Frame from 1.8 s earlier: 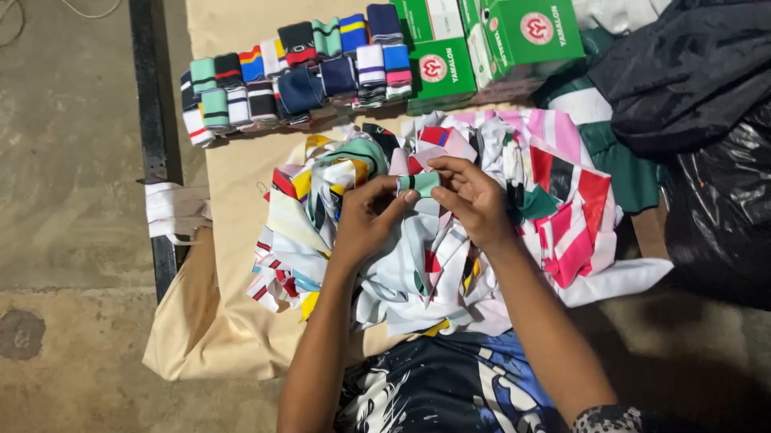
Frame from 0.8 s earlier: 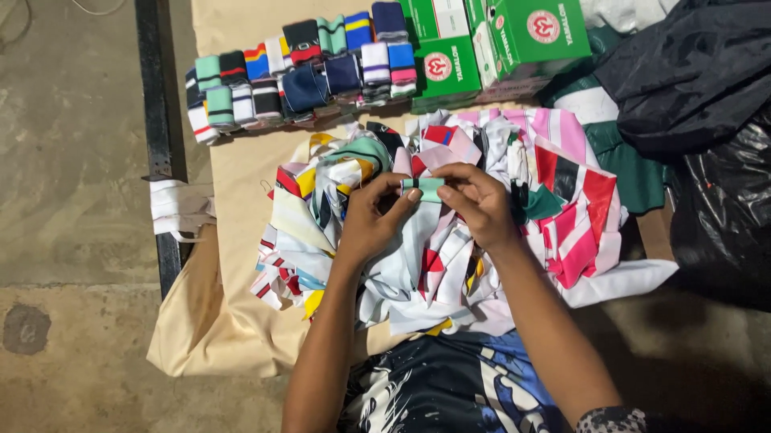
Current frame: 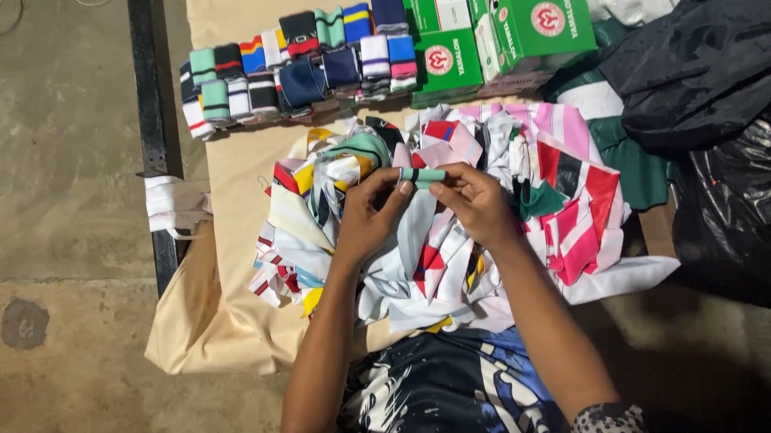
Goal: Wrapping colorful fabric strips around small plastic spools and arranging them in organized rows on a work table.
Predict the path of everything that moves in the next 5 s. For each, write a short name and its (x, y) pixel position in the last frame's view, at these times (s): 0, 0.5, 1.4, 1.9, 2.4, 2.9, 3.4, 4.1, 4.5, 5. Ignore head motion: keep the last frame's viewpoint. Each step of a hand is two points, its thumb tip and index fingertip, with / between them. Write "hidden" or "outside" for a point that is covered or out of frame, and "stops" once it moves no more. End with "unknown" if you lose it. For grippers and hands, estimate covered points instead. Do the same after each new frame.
mint green fabric strip with black stripe: (423, 176) (416, 189) (418, 178) (421, 194) (418, 184) (422, 179) (416, 189) (414, 185) (428, 184) (463, 161)
left hand: (410, 183)/(415, 174) (410, 191)/(413, 169) (414, 189)/(412, 183) (405, 190)/(417, 179) (410, 190)/(410, 167) (414, 191)/(412, 180) (404, 188)/(405, 163) (409, 188)/(404, 154) (419, 191)/(413, 158) (426, 226)/(418, 202)
right hand: (435, 187)/(432, 177) (442, 191)/(427, 182) (430, 192)/(429, 178) (437, 189)/(428, 180) (432, 193)/(425, 176) (436, 184)/(433, 177) (432, 193)/(427, 185) (434, 194)/(425, 177) (428, 200)/(428, 175) (461, 172)/(468, 163)

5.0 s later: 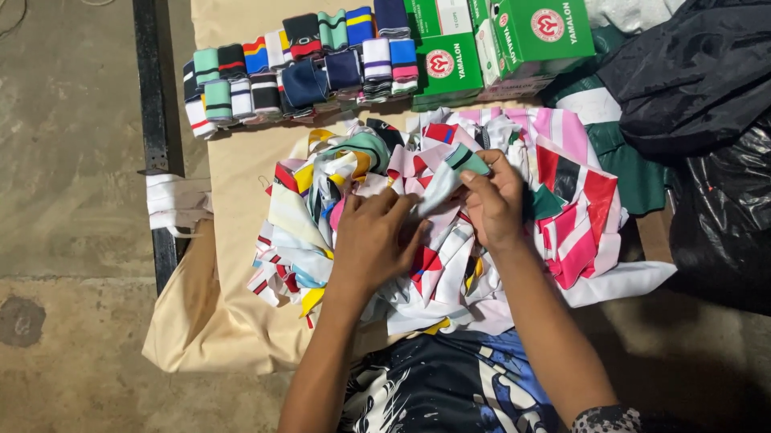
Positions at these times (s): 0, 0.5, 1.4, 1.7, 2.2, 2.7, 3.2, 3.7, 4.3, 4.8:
mint green fabric strip with black stripe: (464, 162) (468, 159) (433, 182) (428, 179) (426, 178) (426, 185) (423, 183) (422, 180) (420, 178) (424, 191)
left hand: (427, 226)/(419, 202) (455, 290)/(425, 274) (417, 186)/(423, 170) (415, 190)/(413, 165) (420, 185)/(423, 171) (411, 185)/(418, 167) (417, 191)/(414, 157) (413, 186)/(414, 177) (416, 190)/(411, 175) (404, 188)/(411, 163)
right hand: (462, 173)/(469, 164) (469, 169)/(480, 160) (446, 180)/(441, 169) (453, 189)/(440, 172) (434, 187)/(427, 176) (438, 186)/(432, 171) (446, 193)/(429, 179) (438, 183)/(430, 175) (435, 184)/(431, 176) (456, 198)/(437, 182)

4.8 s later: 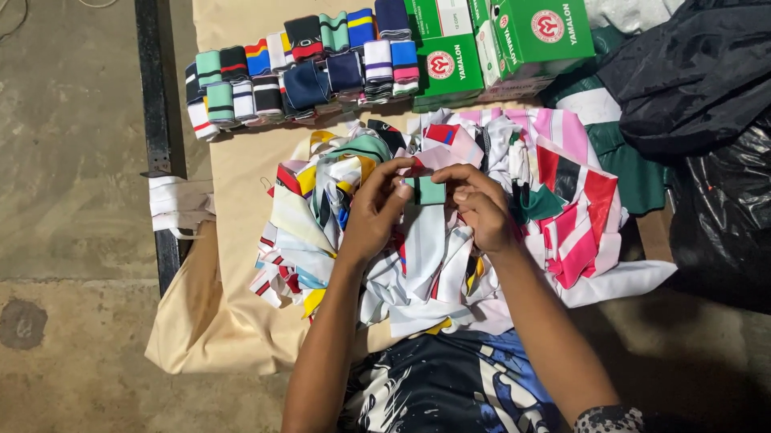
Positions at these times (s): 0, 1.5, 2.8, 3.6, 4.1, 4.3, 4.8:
left hand: (406, 187)/(413, 162) (417, 190)/(411, 153) (417, 190)/(419, 177) (420, 197)/(417, 179) (419, 195)/(416, 165) (423, 193)/(420, 180) (418, 188)/(422, 178)
right hand: (457, 197)/(438, 181) (434, 187)/(433, 170) (440, 191)/(431, 169) (440, 188)/(436, 173) (447, 192)/(439, 178) (436, 189)/(434, 165) (440, 182)/(431, 177)

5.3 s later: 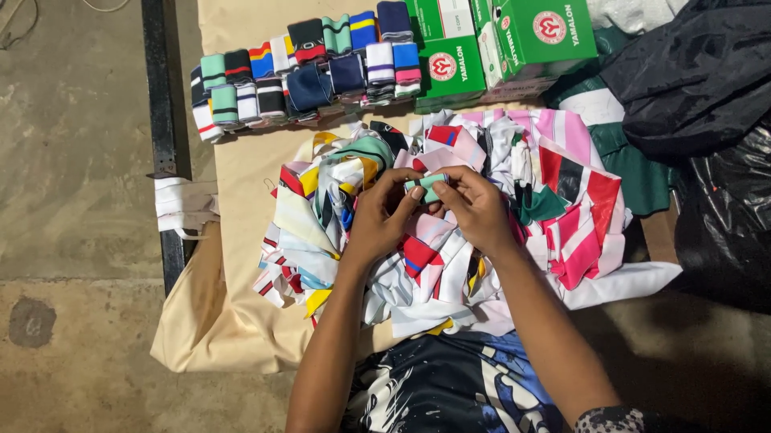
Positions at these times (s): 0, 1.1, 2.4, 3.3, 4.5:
mint green fabric strip with black stripe: (426, 186) (417, 187) (399, 165) (286, 84) (285, 89)
left hand: (419, 187)/(423, 175) (426, 191)/(425, 181) (393, 175)/(395, 158) (281, 93)/(264, 73) (293, 93)/(285, 77)
right hand: (438, 186)/(432, 179) (436, 182)/(423, 161) (446, 188)/(442, 156) (444, 184)/(437, 159) (443, 185)/(435, 165)

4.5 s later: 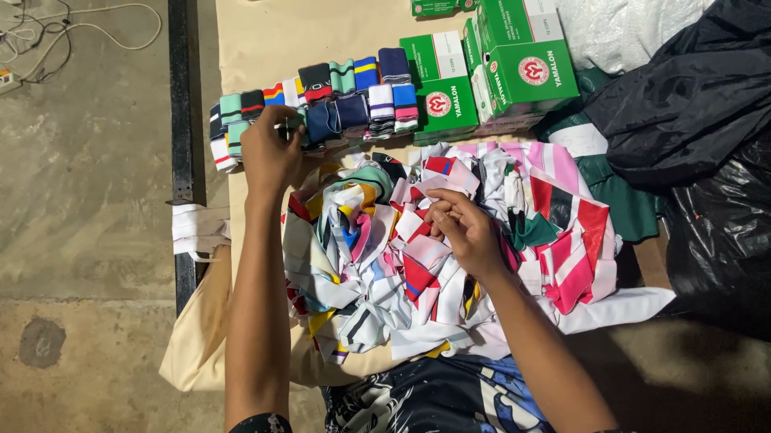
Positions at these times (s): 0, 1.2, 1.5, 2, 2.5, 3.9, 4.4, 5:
red and pale pink fabric strip: (419, 227) (419, 227) (408, 227) (429, 226) (428, 207) (403, 213) (394, 210) (417, 208)
left hand: (301, 128)/(294, 114) (405, 221)/(406, 217) (399, 211)/(402, 205) (404, 201)/(409, 194) (391, 202)/(394, 181) (373, 193)/(379, 182) (398, 203)/(389, 203) (409, 211)/(408, 198)
right hand: (436, 213)/(429, 194) (435, 211)/(426, 202) (420, 224)/(414, 222) (448, 227)/(443, 223) (450, 196)/(448, 180) (485, 411)/(484, 406) (394, 224)/(388, 204) (429, 191)/(423, 196)

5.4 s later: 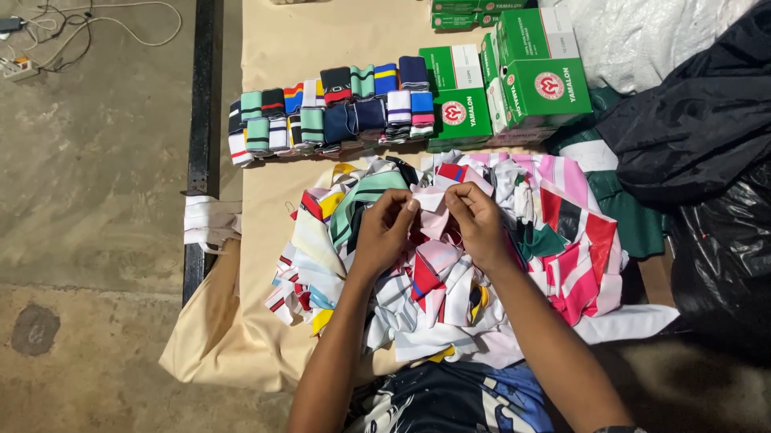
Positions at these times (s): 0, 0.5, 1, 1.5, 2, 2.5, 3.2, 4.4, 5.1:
left hand: (415, 201)/(418, 201) (423, 213)/(412, 199) (416, 206)/(419, 201) (417, 207)/(418, 200) (421, 213)/(430, 206) (426, 215)/(420, 192) (421, 213)/(425, 203) (425, 213)/(425, 194) (425, 208)/(428, 203)
right hand: (449, 192)/(444, 197) (437, 209)/(432, 202) (439, 210)/(429, 206) (440, 207)/(431, 205) (444, 202)/(430, 203) (433, 209)/(430, 197) (437, 214)/(434, 202) (442, 205)/(433, 190) (435, 209)/(433, 205)

